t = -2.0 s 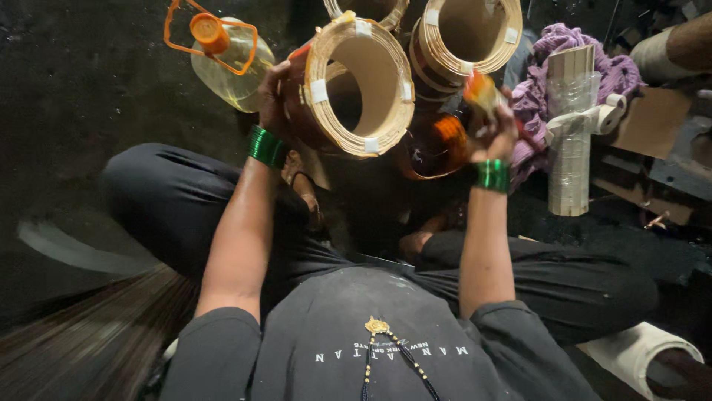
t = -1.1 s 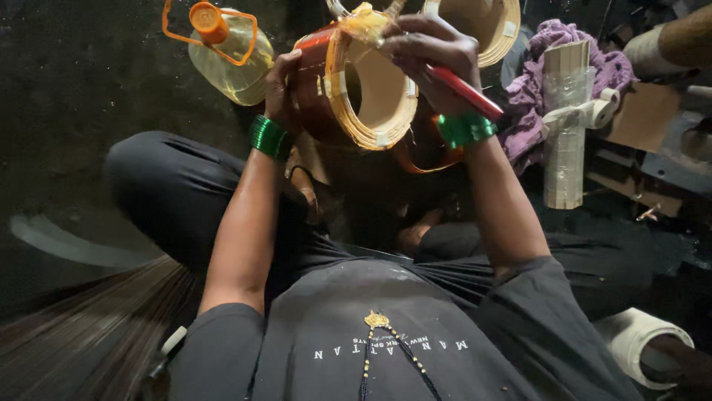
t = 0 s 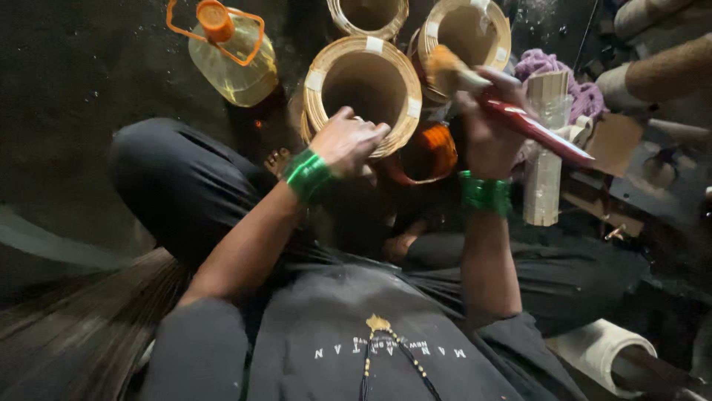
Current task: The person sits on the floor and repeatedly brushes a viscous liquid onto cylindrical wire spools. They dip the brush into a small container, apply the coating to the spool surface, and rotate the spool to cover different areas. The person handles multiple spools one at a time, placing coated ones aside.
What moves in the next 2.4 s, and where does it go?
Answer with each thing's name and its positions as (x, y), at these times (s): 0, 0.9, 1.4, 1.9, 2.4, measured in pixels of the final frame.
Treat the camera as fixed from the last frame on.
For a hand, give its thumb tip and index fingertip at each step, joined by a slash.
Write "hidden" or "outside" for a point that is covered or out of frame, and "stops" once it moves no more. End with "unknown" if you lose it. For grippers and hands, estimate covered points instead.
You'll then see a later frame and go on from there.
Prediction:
red wire spool with tan taped rim: (363, 95) (363, 98) (372, 54) outside outside
red-handled paintbrush: (506, 109) (429, 84) (484, 167) (417, 159) (418, 156)
left hand: (372, 167)/(383, 128) (354, 132)/(350, 103) (389, 71)/(379, 49) (377, 32)/outside (460, 92)/(448, 79)
right hand: (461, 98)/(478, 78) (415, 83)/(412, 79) (454, 161)/(458, 147) (411, 155)/(417, 150) (411, 148)/(409, 147)

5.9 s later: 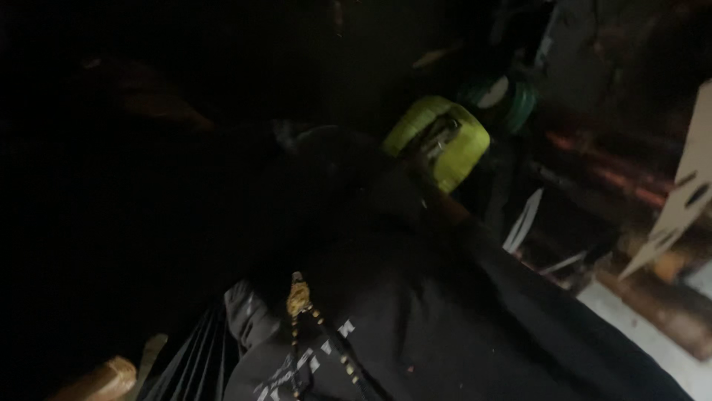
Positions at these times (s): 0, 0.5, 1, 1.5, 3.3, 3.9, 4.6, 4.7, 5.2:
left hand: (13, 123)/(16, 122) outside outside outside outside outside outside outside outside
right hand: (400, 163)/(401, 162) outside unknown

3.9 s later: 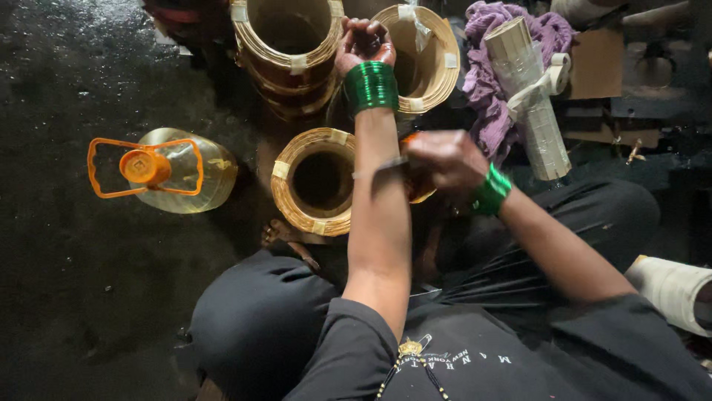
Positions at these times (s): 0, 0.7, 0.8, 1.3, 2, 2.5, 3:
flat metal knife blade: (389, 167) (406, 181) (416, 156) (459, 43) (452, 33) (446, 36) (444, 35)
left hand: (344, 4)/outside (355, 2)/outside (381, 11)/(381, 1) (417, 42)/(396, 46) (406, 33)/(381, 46) (403, 34)/(382, 45) (404, 43)/(394, 41)
right hand: (418, 152)/(410, 148) (435, 164)/(425, 154) (476, 116)/(460, 113) (491, 59)/(491, 39) (484, 42)/(476, 29) (480, 45)/(471, 28) (482, 46)/(474, 36)

